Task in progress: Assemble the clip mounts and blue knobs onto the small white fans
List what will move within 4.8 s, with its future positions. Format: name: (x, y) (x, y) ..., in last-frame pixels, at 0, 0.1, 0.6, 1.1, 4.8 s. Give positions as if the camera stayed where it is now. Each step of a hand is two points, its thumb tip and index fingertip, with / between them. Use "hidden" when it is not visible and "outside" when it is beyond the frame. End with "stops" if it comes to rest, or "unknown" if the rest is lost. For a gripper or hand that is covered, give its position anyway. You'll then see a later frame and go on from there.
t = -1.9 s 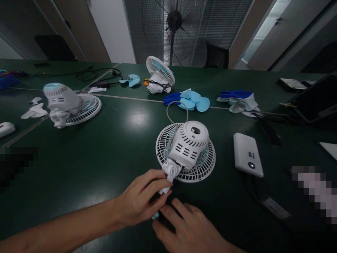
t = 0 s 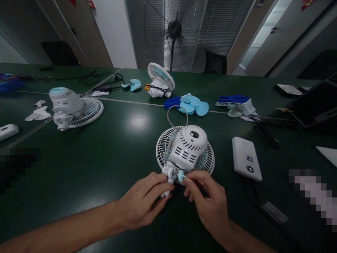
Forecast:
light blue screw knob: (181, 176) (179, 180) (181, 176) (175, 175) (172, 177)
left hand: (164, 195)/(173, 187) (165, 196)/(173, 188) (165, 198)/(174, 190) (165, 195)/(173, 181) (167, 184)/(175, 171)
right hand: (186, 182)/(184, 183) (185, 183)/(184, 184) (179, 184)/(180, 189) (188, 188)/(179, 177) (184, 195)/(180, 184)

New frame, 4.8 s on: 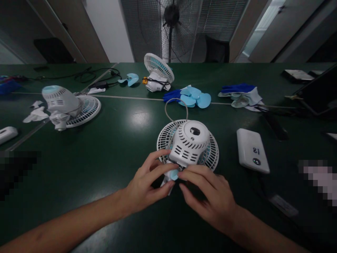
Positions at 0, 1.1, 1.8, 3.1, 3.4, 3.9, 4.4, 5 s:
right hand: (187, 193)/(183, 182) (184, 184)/(182, 176) (186, 183)/(181, 175) (190, 183)/(179, 175) (187, 182)/(181, 174) (184, 181)/(184, 181) (191, 183)/(177, 181) (189, 181)/(180, 176)

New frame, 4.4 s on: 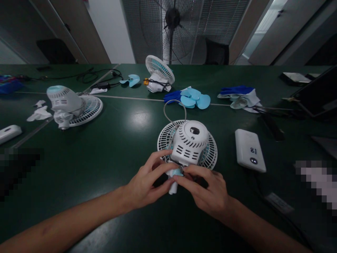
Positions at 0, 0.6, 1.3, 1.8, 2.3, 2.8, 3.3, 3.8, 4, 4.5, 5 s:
right hand: (190, 179)/(176, 177) (187, 178)/(179, 173) (183, 178)/(185, 182) (187, 179)/(181, 173) (182, 179)/(181, 184) (187, 179)/(180, 173) (183, 178)/(183, 180) (189, 179)/(178, 173) (186, 179)/(180, 173) (184, 179)/(185, 185) (185, 180)/(182, 178)

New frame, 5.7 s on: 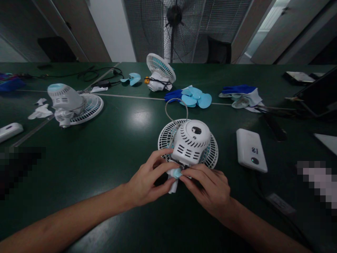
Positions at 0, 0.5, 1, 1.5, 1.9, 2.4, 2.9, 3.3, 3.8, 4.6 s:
right hand: (184, 178)/(183, 176) (183, 178)/(183, 179) (187, 181)/(180, 170) (181, 180)/(183, 185) (181, 178)/(183, 180) (187, 180)/(181, 171) (186, 178)/(181, 171) (183, 180)/(183, 175) (186, 181)/(183, 179) (189, 177)/(179, 173)

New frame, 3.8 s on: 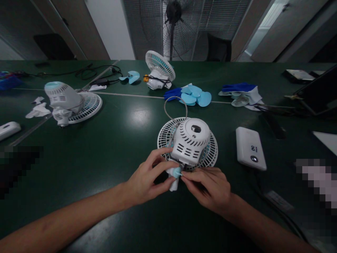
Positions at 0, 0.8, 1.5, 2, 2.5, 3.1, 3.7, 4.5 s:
right hand: (185, 179)/(183, 177) (189, 175)/(178, 171) (187, 175)/(177, 170) (184, 175)/(178, 169) (182, 177)/(180, 168) (184, 175)/(182, 169) (185, 177)/(183, 175) (178, 200)/(174, 197)

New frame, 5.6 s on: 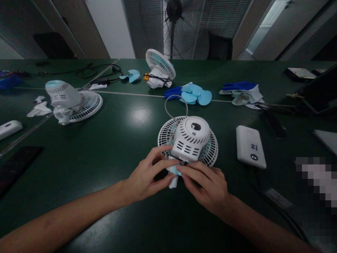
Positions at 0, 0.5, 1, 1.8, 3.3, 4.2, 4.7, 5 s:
right hand: (187, 175)/(179, 169) (183, 173)/(183, 172) (183, 174)/(184, 177) (191, 174)/(180, 173) (185, 174)/(179, 167) (190, 173)/(179, 169) (183, 173)/(184, 172) (182, 174)/(182, 173)

